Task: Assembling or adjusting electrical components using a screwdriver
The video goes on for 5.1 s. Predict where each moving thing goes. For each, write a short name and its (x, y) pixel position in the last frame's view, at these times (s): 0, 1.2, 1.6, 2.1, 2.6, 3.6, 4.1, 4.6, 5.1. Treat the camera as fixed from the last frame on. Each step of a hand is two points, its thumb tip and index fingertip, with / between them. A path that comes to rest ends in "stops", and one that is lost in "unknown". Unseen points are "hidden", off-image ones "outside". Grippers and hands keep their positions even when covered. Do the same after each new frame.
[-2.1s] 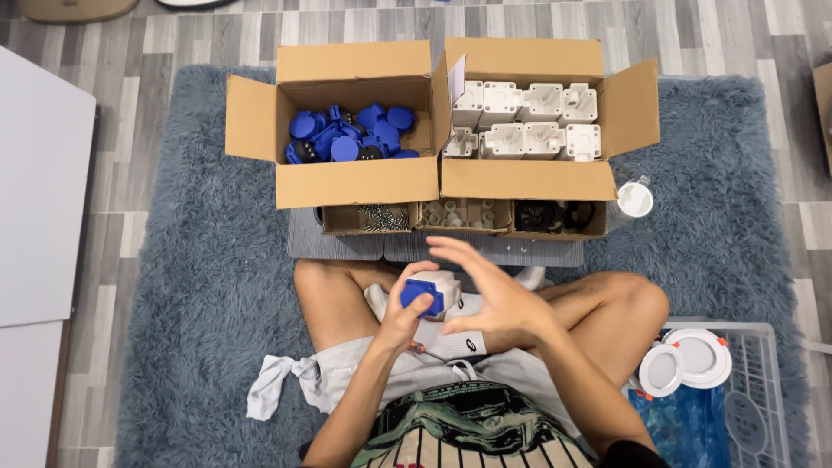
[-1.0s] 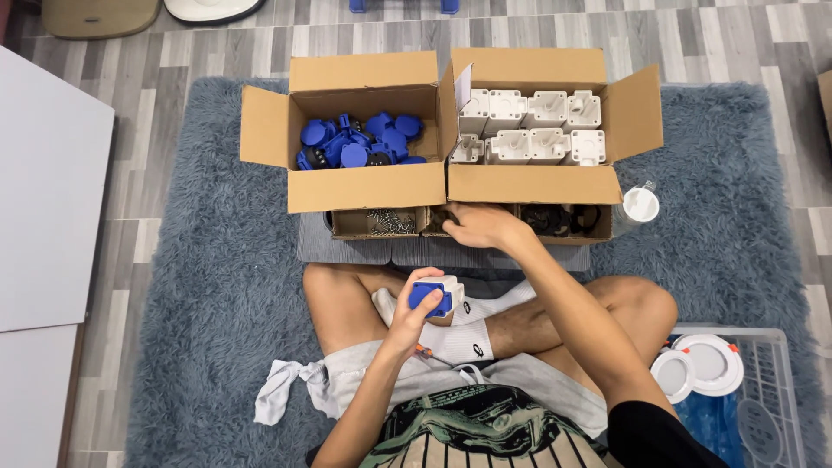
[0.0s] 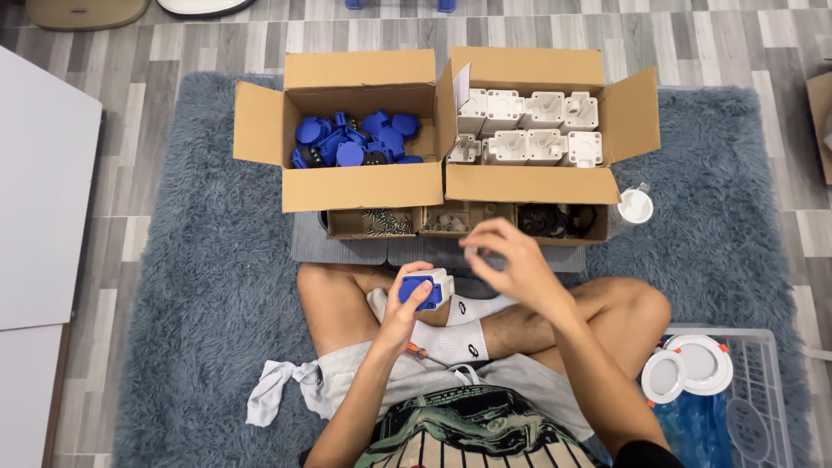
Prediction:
white socket housing with blue cap: (425, 290) (446, 289) (467, 302) (470, 304) (452, 270) (450, 255) (453, 253) stops
orange-handled screwdriver: (416, 348) (416, 348) (417, 349) (419, 349) (420, 349) (440, 346) (504, 322) (468, 226) (455, 215)
small translucent plastic ring: (469, 251) (470, 282) hidden hidden hidden hidden hidden hidden hidden
left hand: (429, 280)/(429, 266) (466, 298)/(452, 267) (490, 317)/(471, 277) (491, 328)/(480, 287) (471, 293)/(454, 251) (466, 266)/(442, 245) (468, 276)/(441, 239) (462, 281)/(433, 242) (422, 257)/(403, 229)
right hand: (471, 258)/(462, 246) (470, 291)/(469, 280) (485, 275)/(469, 290) (472, 269)/(469, 292) (426, 364)/(425, 342) (451, 362)/(440, 342) (493, 336)/(481, 315) (483, 229)/(496, 207) (454, 219)/(458, 199)

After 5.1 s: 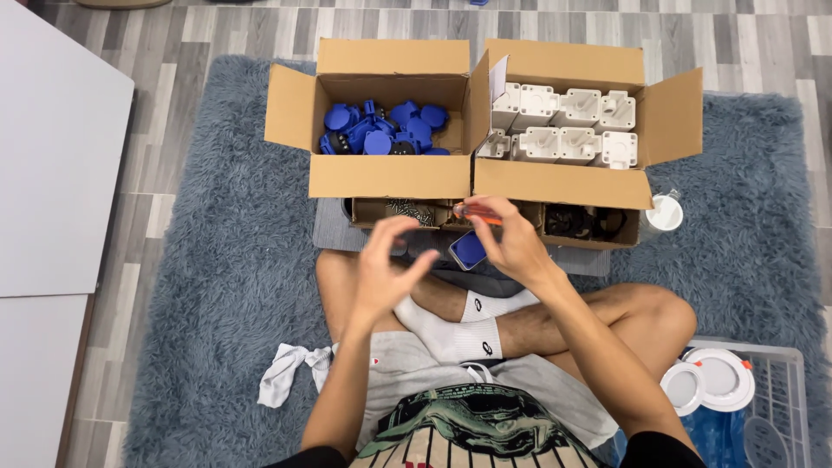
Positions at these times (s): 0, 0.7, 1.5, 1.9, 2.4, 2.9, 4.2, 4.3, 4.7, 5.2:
orange-handled screwdriver: (473, 213) (527, 213) (549, 221) (574, 217) (589, 218) (558, 229) (514, 266) (511, 261) (514, 281) (508, 262)
small metal screw: hidden (417, 207) (437, 232) (463, 244) (500, 249) (501, 249) hidden hidden hidden hidden
left hand: (435, 254)/(418, 224) (415, 212)/(420, 203) (432, 234)/(442, 230) (460, 250)/(468, 244) (482, 268)/(482, 234) (483, 272)/(480, 240) (482, 266)/(474, 236) stops
right hand: (470, 217)/(476, 197) (564, 210)/(580, 189) (568, 222)/(608, 184) (587, 206)/(635, 159) (593, 207)/(638, 166) (556, 221)/(588, 187) (502, 229)/(499, 184) (497, 216)/(497, 175) (526, 237)/(500, 178) (487, 206)/(495, 169)

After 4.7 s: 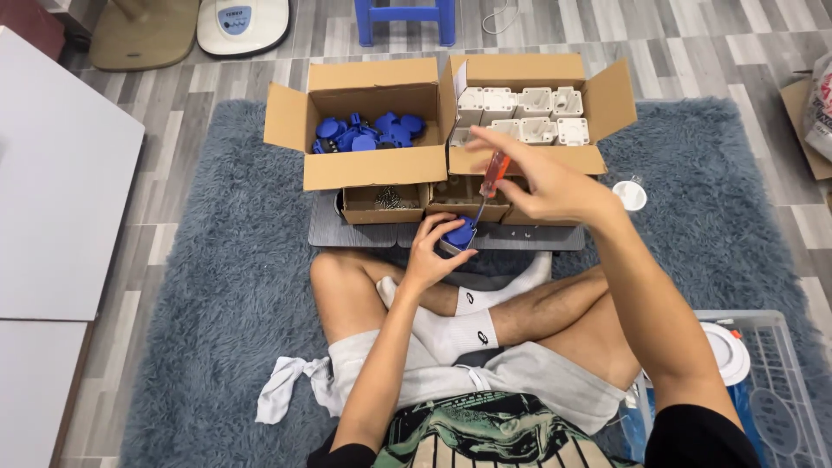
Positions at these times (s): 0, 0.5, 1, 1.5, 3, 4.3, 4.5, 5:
orange-handled screwdriver: (490, 185) (489, 182) (485, 178) (490, 184) (484, 186) (479, 187) (483, 187) (501, 159)
right hand: (505, 187)/(473, 129) (469, 170)/(470, 131) (473, 177)/(460, 136) (500, 178)/(470, 126) (495, 184)/(462, 135) (482, 196)/(457, 153) (480, 195)/(468, 148) (504, 154)/(525, 111)

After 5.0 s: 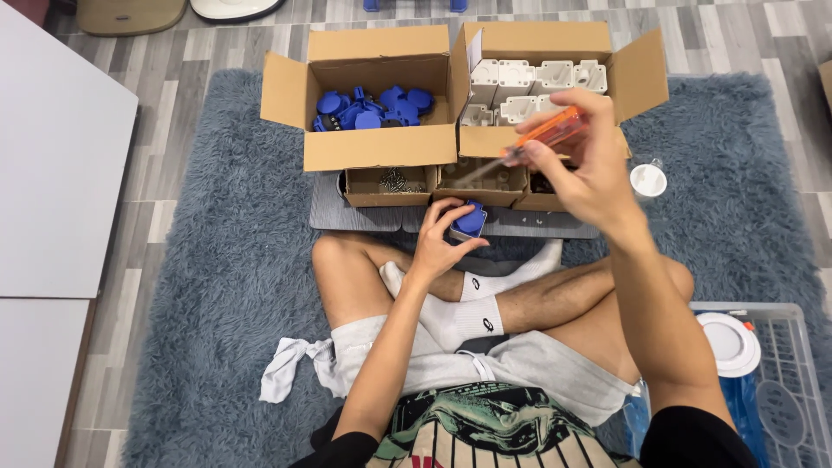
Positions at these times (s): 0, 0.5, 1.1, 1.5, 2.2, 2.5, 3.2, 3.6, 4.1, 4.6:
orange-handled screwdriver: (524, 148) (463, 175) (478, 170) (508, 162) (529, 172) (533, 176) (538, 183) (547, 179) (530, 174) (508, 172)
small metal screw: hidden hidden hidden (408, 173) (419, 180) (422, 185) (431, 200) (455, 213) (479, 207) (477, 214)
left hand: (487, 242)/(474, 208) (476, 235)/(461, 209) (450, 205)/(434, 187) (412, 180)/(405, 163) (421, 183)/(420, 173) (426, 188)/(425, 181) (430, 198)/(432, 194) (460, 214)/(458, 206) (474, 239)/(459, 202) (479, 239)/(462, 207)
right hand: (527, 143)/(554, 95) (456, 181)/(468, 159) (480, 173)/(495, 153) (534, 160)/(563, 139) (565, 170)/(595, 150) (573, 172)/(603, 154) (569, 181)/(600, 152) (567, 175)/(612, 115) (541, 171)/(563, 122) (523, 169)/(521, 114)

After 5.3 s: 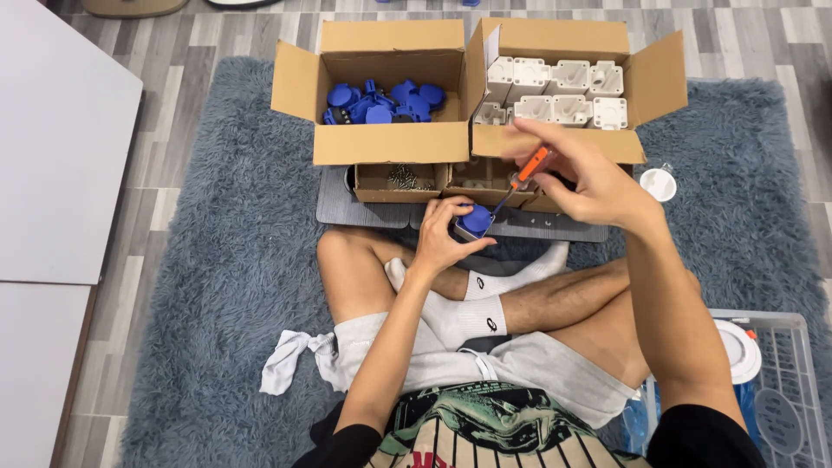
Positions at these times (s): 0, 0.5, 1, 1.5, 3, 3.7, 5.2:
right hand: (532, 178)/(513, 122) (498, 171)/(507, 124) (504, 170)/(508, 127) (532, 184)/(504, 130) (524, 178)/(506, 123) (533, 181)/(501, 130) (512, 178)/(505, 128)

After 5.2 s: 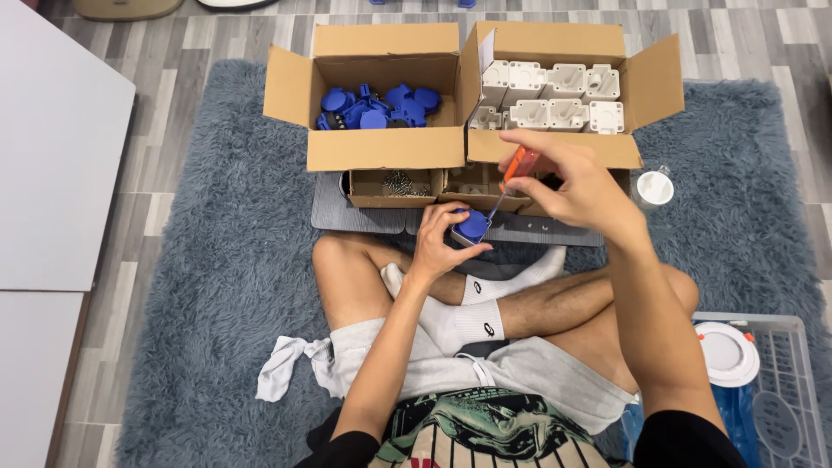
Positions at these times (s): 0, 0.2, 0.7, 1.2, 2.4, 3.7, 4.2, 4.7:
orange-handled screwdriver: (511, 178) (515, 173) (511, 181) (513, 184) (468, 179) (522, 188) (526, 191) (530, 203)
small metal screw: hidden hidden hidden hidden hidden (422, 184) (424, 193) (430, 214)
left hand: (489, 245)/(468, 216) (489, 245)/(468, 216) (488, 245)/(468, 217) (488, 246)/(469, 216) (490, 246)/(470, 217) (420, 187)/(423, 177) (421, 196)/(423, 189) (425, 215)/(433, 220)
right hand: (511, 183)/(503, 134) (494, 167)/(505, 130) (500, 181)/(500, 137) (505, 183)/(499, 143) (460, 186)/(477, 167) (554, 188)/(587, 175) (560, 192)/(591, 178) (554, 205)/(585, 179)

